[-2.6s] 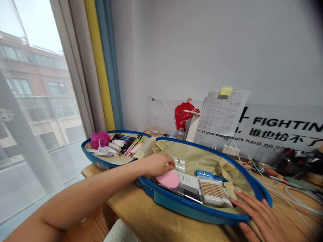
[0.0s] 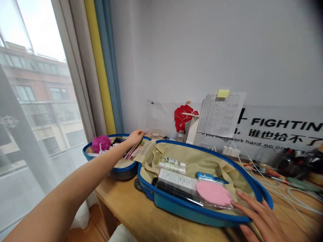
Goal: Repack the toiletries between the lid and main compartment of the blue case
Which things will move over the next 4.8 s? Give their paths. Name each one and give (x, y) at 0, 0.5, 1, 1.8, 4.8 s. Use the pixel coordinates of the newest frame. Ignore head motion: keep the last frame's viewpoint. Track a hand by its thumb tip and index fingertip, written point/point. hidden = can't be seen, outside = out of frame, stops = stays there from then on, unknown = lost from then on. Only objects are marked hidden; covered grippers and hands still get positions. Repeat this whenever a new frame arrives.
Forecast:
small white and orange box: hidden hidden (135, 153) (137, 149) (170, 156)
left hand: (149, 137)/(147, 135) (134, 151)/(131, 149) (136, 151)/(134, 150) (136, 152)/(134, 150) (129, 163)/(128, 160)

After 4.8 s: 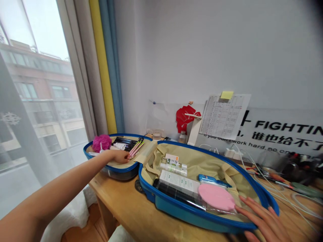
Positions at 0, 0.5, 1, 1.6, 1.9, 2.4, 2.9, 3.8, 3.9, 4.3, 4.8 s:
small metal tool with orange tip: hidden hidden hidden (189, 155) (191, 165) (192, 164) (189, 174) (192, 163) (192, 162) hidden hidden
left hand: (129, 163)/(129, 160) (133, 159)/(133, 155) (141, 151)/(139, 150) (194, 154)/(192, 158) (197, 165)/(194, 166) (196, 171)/(193, 168) (192, 180)/(191, 177) unknown

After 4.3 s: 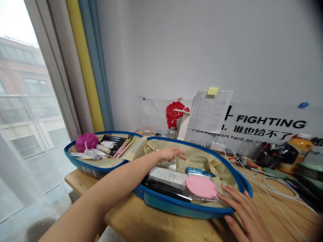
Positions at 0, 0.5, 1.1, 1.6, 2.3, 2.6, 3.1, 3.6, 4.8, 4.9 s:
slim pink and green packet: (125, 147) (125, 147) (125, 147) (125, 147) (125, 147) (125, 147) (125, 147) (125, 147) (140, 133) (156, 143)
left hand: (183, 150)/(184, 154) (183, 167)/(184, 167) (180, 171)/(182, 172) (184, 154)/(183, 156) (185, 167)/(187, 167) (183, 173)/(185, 172) (185, 160)/(185, 162) (130, 138)/(128, 137) (138, 140)/(136, 138) (149, 148)/(148, 144)

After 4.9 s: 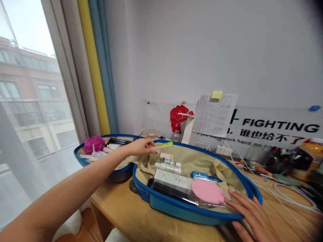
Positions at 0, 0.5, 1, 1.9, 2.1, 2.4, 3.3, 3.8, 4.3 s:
slim pink and green packet: (161, 146) (175, 174) stops
slim pink and green packet: (130, 149) (130, 149) (130, 149) (130, 149) (130, 148) (131, 146) (138, 139) (174, 179) (174, 180)
left hand: (154, 151)/(153, 147) (166, 177)/(166, 171) (166, 177)/(166, 173) (131, 149)/(129, 147) (129, 154)/(127, 152) (129, 155)/(127, 152) (138, 142)/(136, 143) (163, 181)/(163, 173) (163, 182)/(164, 173)

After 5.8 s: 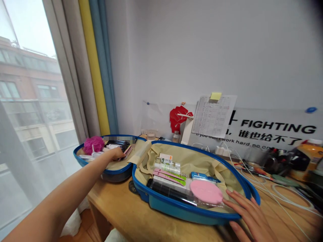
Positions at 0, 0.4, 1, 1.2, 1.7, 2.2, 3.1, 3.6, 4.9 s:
slim pink and green packet: (127, 150) (128, 146) (171, 178) (171, 183) stops
white toothpaste tube: hidden hidden hidden hidden hidden hidden (107, 156) (108, 154) (197, 164)
left hand: (127, 156)/(124, 155) (129, 151)/(127, 150) (158, 178)/(159, 173) (158, 185)/(161, 178) (158, 185)/(161, 176) (136, 141)/(139, 140) (108, 159)/(110, 155) (110, 154)/(109, 155) (206, 165)/(205, 161)

